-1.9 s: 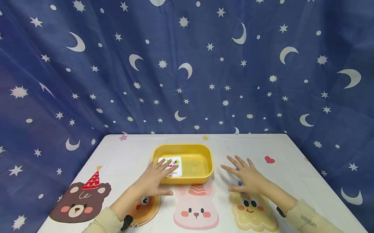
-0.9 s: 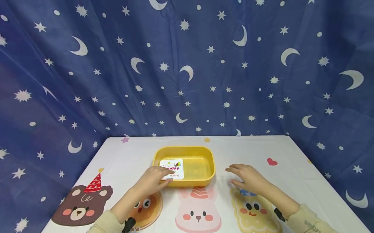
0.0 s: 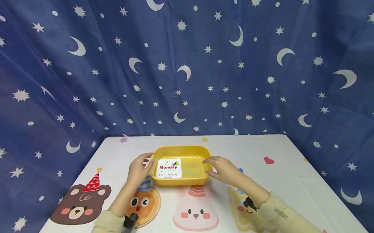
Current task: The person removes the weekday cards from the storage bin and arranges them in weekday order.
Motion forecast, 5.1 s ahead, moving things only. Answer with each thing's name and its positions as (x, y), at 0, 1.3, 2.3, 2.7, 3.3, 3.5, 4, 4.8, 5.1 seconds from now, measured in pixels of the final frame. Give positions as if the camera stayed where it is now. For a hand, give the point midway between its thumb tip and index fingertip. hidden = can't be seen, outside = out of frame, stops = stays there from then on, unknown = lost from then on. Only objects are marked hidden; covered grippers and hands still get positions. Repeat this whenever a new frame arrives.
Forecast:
white Monday card: (169, 168) (169, 168) (169, 169) (169, 167) (168, 166) (168, 166) (168, 165) (172, 160) (176, 160)
right hand: (203, 168) (176, 162) (174, 163) (172, 164) (170, 158) (171, 159) (174, 161) (178, 156) (183, 156)

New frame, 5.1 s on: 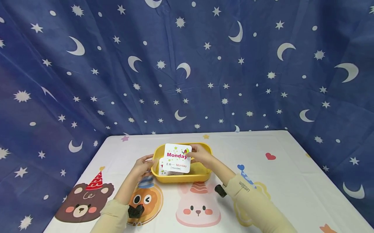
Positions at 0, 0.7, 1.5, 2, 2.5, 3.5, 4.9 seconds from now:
white Monday card: (177, 158) (191, 165) (222, 168) (236, 163) (236, 157) (224, 152) (223, 153)
right hand: (184, 153) (197, 159) (227, 160) (241, 157) (243, 153) (232, 149) (230, 151)

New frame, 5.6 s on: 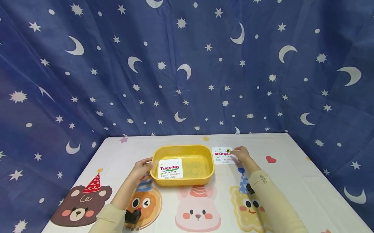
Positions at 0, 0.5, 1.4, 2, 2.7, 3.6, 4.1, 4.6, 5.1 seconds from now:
white Tuesday card: (170, 168) (170, 168) (170, 168) (170, 168) (170, 168) (172, 167) (176, 163) (180, 160) (182, 156)
right hand: (233, 151) (228, 147) (201, 149) (179, 162) stops

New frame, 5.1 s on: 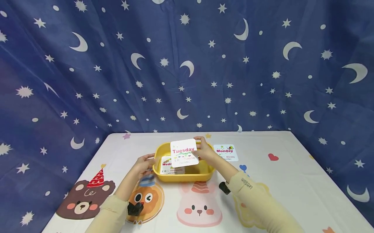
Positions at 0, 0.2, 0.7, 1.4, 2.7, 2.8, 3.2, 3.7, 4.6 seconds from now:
white Tuesday card: (184, 153) (190, 156) (206, 161) (229, 162) (251, 151) (251, 151) (250, 151) (249, 152) (249, 153)
right hand: (193, 145) (197, 149) (213, 156) (236, 157) (259, 148) (259, 147) (259, 149) (258, 152) (258, 153)

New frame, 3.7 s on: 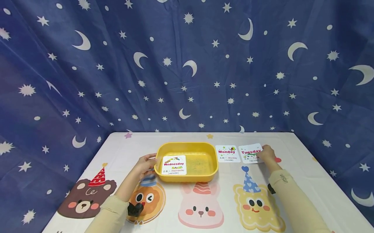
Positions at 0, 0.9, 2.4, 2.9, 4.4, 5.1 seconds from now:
right hand: (260, 153) (260, 155) (217, 142) (204, 144) (180, 161) (182, 162)

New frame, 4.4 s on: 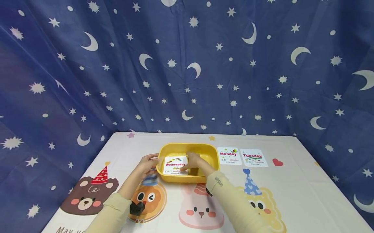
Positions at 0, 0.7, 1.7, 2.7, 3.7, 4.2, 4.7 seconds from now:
white Wednesday card: (175, 166) (176, 164) (176, 160) (192, 158) (231, 166) (249, 170) (261, 169)
right hand: (182, 161) (183, 163) (184, 155) (200, 149) (240, 160) (258, 165) (270, 168)

